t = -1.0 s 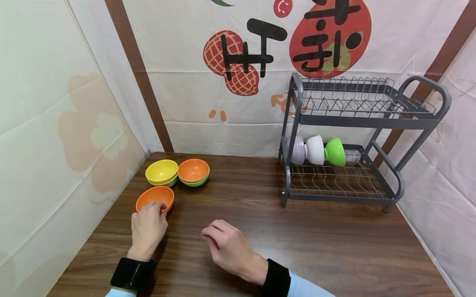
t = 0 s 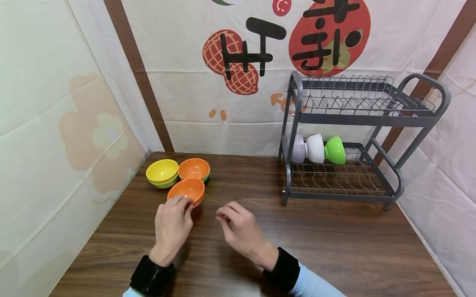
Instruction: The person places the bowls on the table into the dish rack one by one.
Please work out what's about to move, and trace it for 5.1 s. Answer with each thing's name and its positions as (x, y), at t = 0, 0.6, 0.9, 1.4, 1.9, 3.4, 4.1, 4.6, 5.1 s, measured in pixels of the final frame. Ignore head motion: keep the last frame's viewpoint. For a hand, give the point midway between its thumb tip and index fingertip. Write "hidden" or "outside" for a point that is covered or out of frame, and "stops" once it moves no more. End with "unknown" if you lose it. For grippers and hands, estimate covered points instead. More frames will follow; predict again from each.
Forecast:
orange bowl: (187, 191) (215, 181) (226, 178) (242, 171) (260, 170) (314, 169) (347, 143) (359, 139) (357, 145)
left hand: (183, 203) (210, 196) (219, 192) (234, 188) (251, 186) (280, 177) (281, 181) stops
right hand: (208, 216) (218, 206) (227, 198) (240, 187) (254, 186) (314, 180) (347, 150) (358, 139) (355, 144)

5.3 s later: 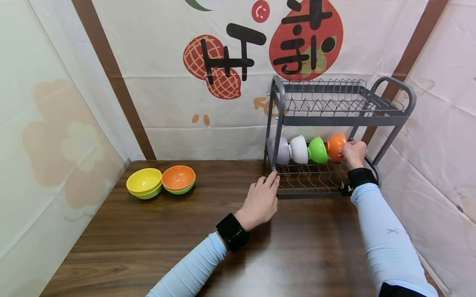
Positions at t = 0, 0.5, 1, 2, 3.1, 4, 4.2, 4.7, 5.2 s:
left hand: (267, 185) (267, 185) (268, 185) (268, 183) (247, 197) (187, 182) (176, 184) (173, 188) (171, 182)
right hand: (334, 145) (333, 148) (333, 148) (330, 142) (270, 184) (204, 197) (193, 199) (182, 199) (188, 195)

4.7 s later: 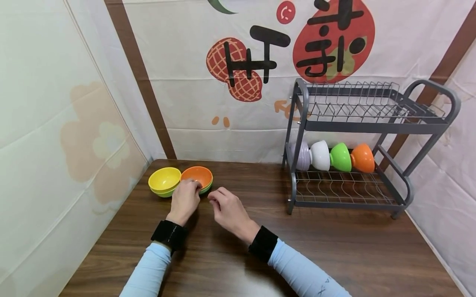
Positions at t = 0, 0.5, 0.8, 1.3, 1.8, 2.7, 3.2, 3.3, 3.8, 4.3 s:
orange bowl: (197, 176) (199, 173) (205, 172) (217, 173) (227, 175) (237, 175) (244, 174) (245, 174) (257, 175) (265, 174)
left hand: (191, 188) (190, 182) (196, 182) (207, 184) (217, 186) (227, 186) (233, 186) (234, 186) (245, 186) (253, 187)
right hand: (200, 200) (206, 196) (211, 195) (220, 193) (234, 189) (247, 186) (253, 185) (255, 184) (263, 182) (265, 183)

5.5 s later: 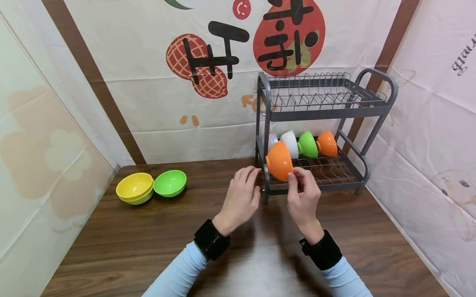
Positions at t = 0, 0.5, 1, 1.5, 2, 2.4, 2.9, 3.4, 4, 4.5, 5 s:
orange bowl: (280, 161) (280, 158) (276, 163) (275, 167) stops
left hand: (249, 178) (257, 186) (257, 187) (257, 187) (257, 189) (257, 188) (257, 188) (257, 189) (257, 189) (257, 189) (242, 195)
right hand: (279, 171) (280, 149) (273, 152) (269, 159) (269, 161) (276, 162) (273, 163) (271, 166) (269, 167) (269, 165) (255, 177)

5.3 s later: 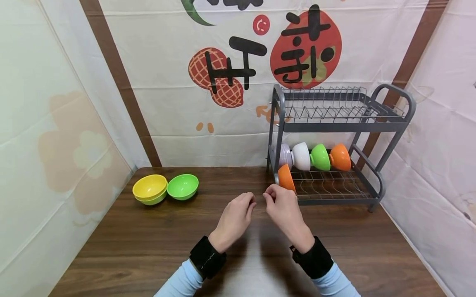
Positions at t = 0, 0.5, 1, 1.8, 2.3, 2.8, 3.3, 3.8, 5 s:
green bowl: (183, 186) (183, 186) (183, 186) (183, 184) (186, 186) (197, 188) (208, 187) (219, 187) (238, 185)
left hand: (246, 203) (235, 198) (191, 188) (178, 195) (180, 197) (189, 198) (202, 200) (211, 201) (228, 200)
right hand: (255, 194) (241, 201) (205, 203) (192, 205) (198, 203) (207, 200) (216, 198) (225, 198) (245, 193)

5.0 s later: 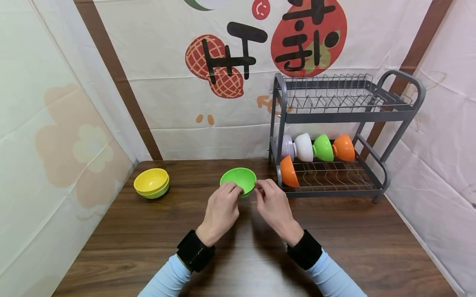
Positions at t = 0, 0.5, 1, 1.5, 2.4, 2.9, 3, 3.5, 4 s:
green bowl: (239, 180) (250, 178) (263, 178) (270, 175) (301, 168) (313, 163) (313, 164) (311, 168) (309, 169)
left hand: (229, 195) (238, 192) (244, 188) (250, 179) (270, 179) stops
right hand: (246, 188) (252, 189) (259, 191) (271, 190) (299, 178) (311, 166) (311, 165) (308, 164) (304, 165)

